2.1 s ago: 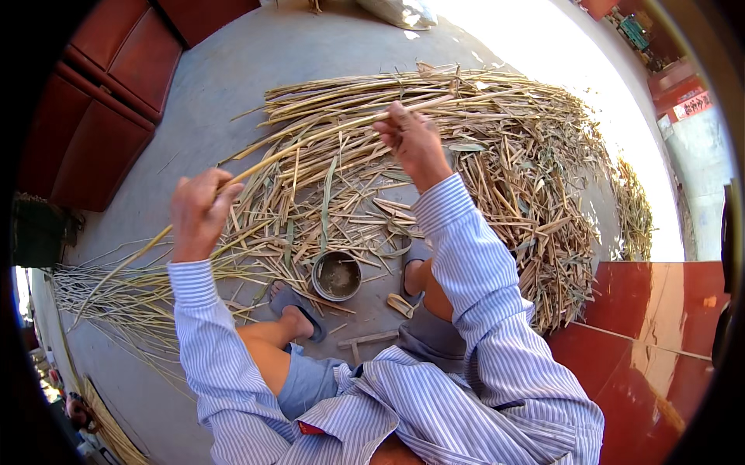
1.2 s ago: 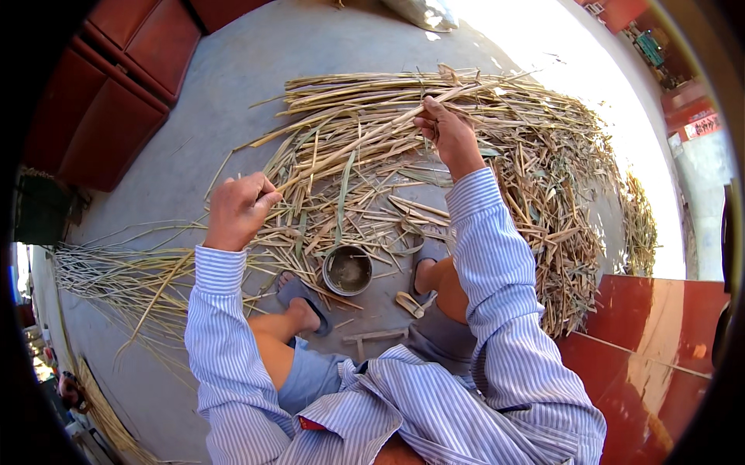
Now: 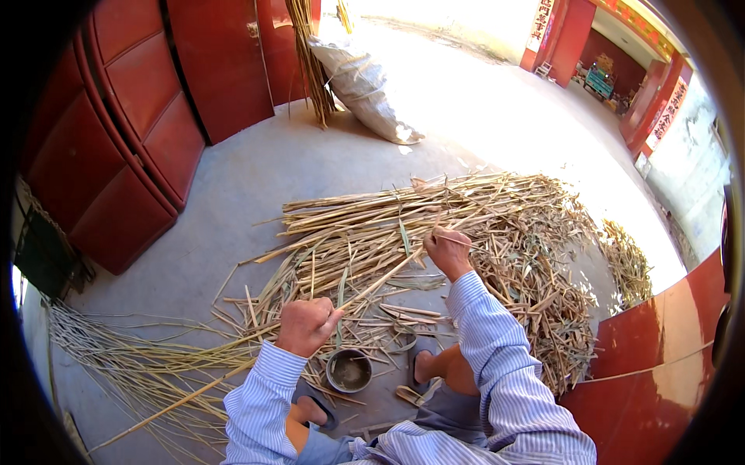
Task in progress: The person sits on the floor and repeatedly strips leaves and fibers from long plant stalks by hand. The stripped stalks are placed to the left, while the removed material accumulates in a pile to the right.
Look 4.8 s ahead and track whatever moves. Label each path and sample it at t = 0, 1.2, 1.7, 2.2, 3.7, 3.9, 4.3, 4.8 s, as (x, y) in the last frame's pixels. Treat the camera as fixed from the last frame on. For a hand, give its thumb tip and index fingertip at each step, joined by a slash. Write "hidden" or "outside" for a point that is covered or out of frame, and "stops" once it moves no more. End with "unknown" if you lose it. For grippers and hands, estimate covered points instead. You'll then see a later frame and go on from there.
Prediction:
thin dry stalk with leafy tip: (372, 287) (369, 288) (367, 281) (377, 271) (355, 277) (352, 276) (333, 271) (327, 298)
left hand: (344, 314)/(327, 317) (332, 318)/(321, 319) (331, 312)/(317, 314) (332, 311)/(322, 313) (341, 294)/(332, 294) (340, 291)/(329, 291) (302, 307)/(291, 305) (296, 329)/(288, 323)
right hand: (429, 236)/(437, 239) (432, 239)/(438, 239) (440, 217)/(423, 230) (442, 217)/(448, 210) (386, 251)/(375, 242) (381, 244)/(375, 248) (486, 210)/(479, 213) (431, 207)/(426, 209)

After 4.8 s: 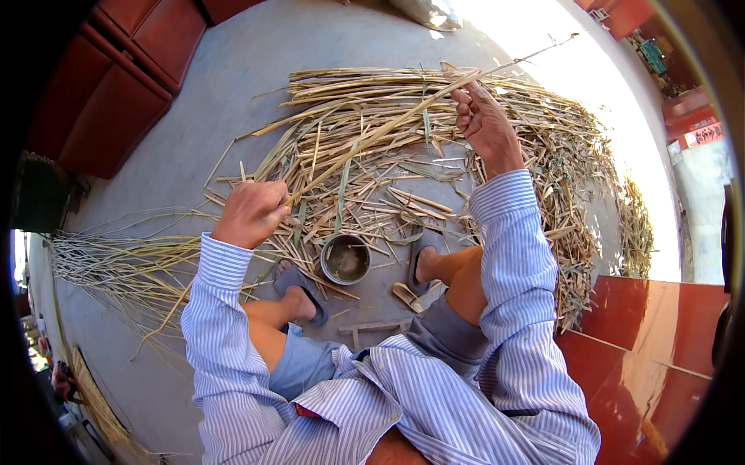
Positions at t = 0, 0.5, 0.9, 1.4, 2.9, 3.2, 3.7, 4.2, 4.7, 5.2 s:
thin dry stalk with leafy tip: (329, 172) (346, 132) (352, 117) (368, 118) (349, 125) (351, 132) (364, 127) (332, 141) (332, 133) (337, 142)
left hand: (287, 209)/(278, 202) (341, 144)/(329, 144) (334, 105)/(330, 110) (356, 119)/(344, 115) (331, 142)/(324, 147) (329, 145)/(321, 148) (357, 132)/(346, 130) (307, 134)/(296, 133) (315, 148)/(299, 148) (351, 140)/(339, 147)
right hand: (474, 83)/(467, 85) (392, 101)/(386, 109) (398, 98)/(391, 96) (397, 98)/(387, 102) (444, 96)/(444, 99) (477, 82)/(464, 81) (411, 98)/(401, 112) (429, 92)/(419, 102) (441, 89)/(433, 101) (376, 118)/(362, 117)

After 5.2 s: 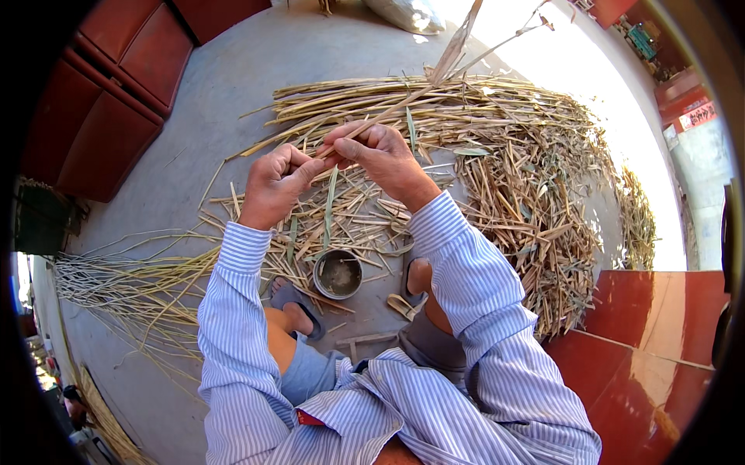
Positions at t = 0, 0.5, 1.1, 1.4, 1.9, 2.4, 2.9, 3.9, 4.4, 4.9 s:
thin dry stalk with leafy tip: (305, 166) (305, 181) (308, 178) (303, 179) (310, 150) (285, 157) (300, 155) (315, 136) (292, 154) (286, 158)
left hand: (320, 163)/(310, 170) (313, 187)/(305, 191) (282, 136)/(279, 142) (268, 149)/(256, 145) (336, 137)/(330, 145) (297, 156)/(291, 163) (305, 152)/(297, 160) (333, 128)/(326, 139) (298, 148)/(290, 158) (292, 158)/(282, 163)
right hand: (340, 139)/(328, 139) (432, 92)/(426, 97) (410, 105)/(408, 111) (412, 107)/(409, 115) (377, 108)/(368, 105) (472, 92)/(466, 90) (456, 95)/(447, 93) (393, 103)/(386, 102) (469, 98)/(459, 93) (481, 97)/(473, 106)

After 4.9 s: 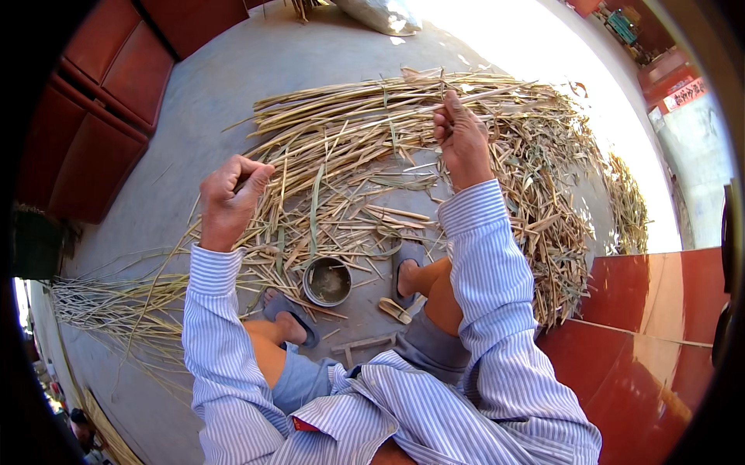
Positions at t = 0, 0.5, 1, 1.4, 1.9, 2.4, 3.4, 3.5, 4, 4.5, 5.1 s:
thin dry stalk with leafy tip: (265, 170) (267, 179) (273, 180) (262, 177) (228, 221) (165, 264) hidden hidden hidden hidden hidden
left hand: (271, 170)/(262, 176) (267, 178)/(259, 185) (272, 182)/(264, 188) (261, 178)/(251, 182) (284, 192)/(274, 197) (203, 227)/(201, 225) (151, 285)/(150, 277) (204, 283)/(201, 279) (253, 289)/(246, 278) (253, 292)/(249, 270) (261, 286)/(256, 263)
right hand: (457, 95)/(449, 104) (433, 118)/(431, 115) (419, 132)/(428, 124) (504, 142)/(498, 146) (338, 164)/(329, 153) (472, 106)/(460, 101) (258, 228)/(259, 232) (228, 255)/(226, 260) (367, 208)/(372, 201) (369, 228)/(361, 218) (412, 162)/(424, 150)

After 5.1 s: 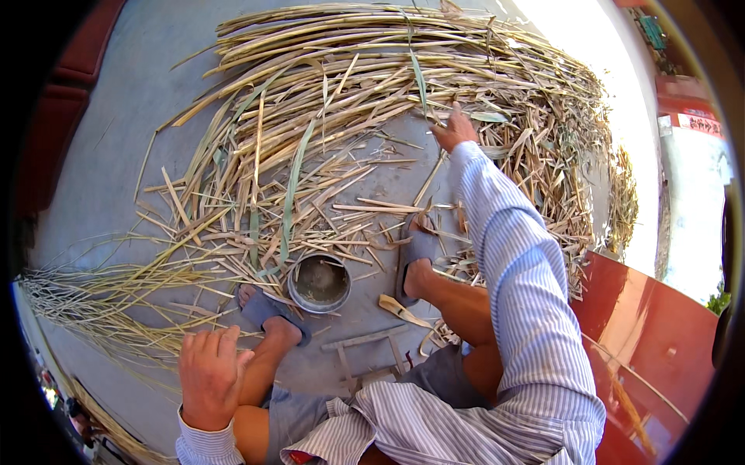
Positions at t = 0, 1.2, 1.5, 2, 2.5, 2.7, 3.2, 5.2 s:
thick yellow stalk: hidden hidden hidden (403, 61) (429, 78) (441, 103) (501, 134) (549, 160)
thick pale tan stalk: hidden hidden hidden hidden (420, 87) (424, 114) (476, 145) hidden
left hand: (248, 361)/(234, 331) (238, 348)/(224, 317) (240, 342)/(227, 311) (233, 330)/(220, 302) (235, 314)/(217, 282) (225, 279)/(195, 242) (206, 234)/(209, 176) (121, 208)/(145, 224)
right hand: (435, 124)/(452, 110) (519, 206)/(519, 199) (473, 126)/(476, 119) (406, 71)/(404, 55) (438, 87)/(443, 78) (469, 114)/(467, 101) (530, 152)/(526, 141) (590, 166)/(570, 141)

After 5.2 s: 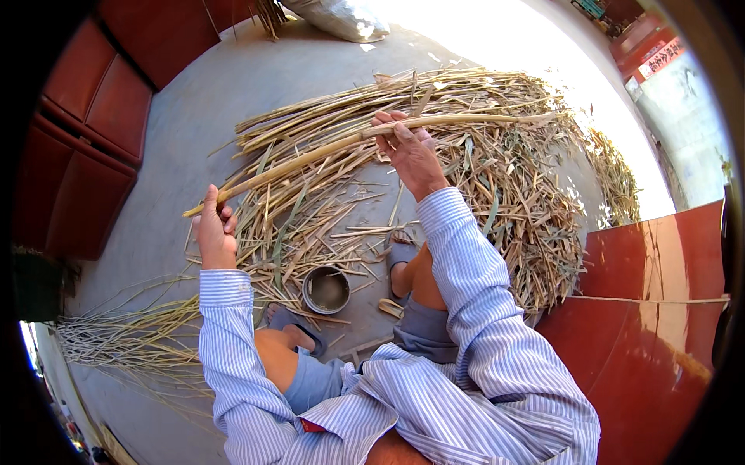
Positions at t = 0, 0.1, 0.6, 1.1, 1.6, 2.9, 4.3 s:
thick yellow stalk: (378, 129) (384, 127) (402, 155) (402, 142) (355, 164) (356, 138) (367, 131)
left hand: (210, 186)/(218, 199) (212, 188)/(217, 201) (206, 171)/(210, 175) (147, 208)/(158, 211) (209, 188)/(210, 168) (214, 175)/(221, 177) (254, 167)/(260, 171)
right hand: (403, 119)/(393, 117) (403, 119)/(395, 120) (419, 175)/(423, 171) (458, 128)/(444, 127) (373, 153)/(357, 165) (425, 126)/(411, 128) (479, 139)/(464, 135)

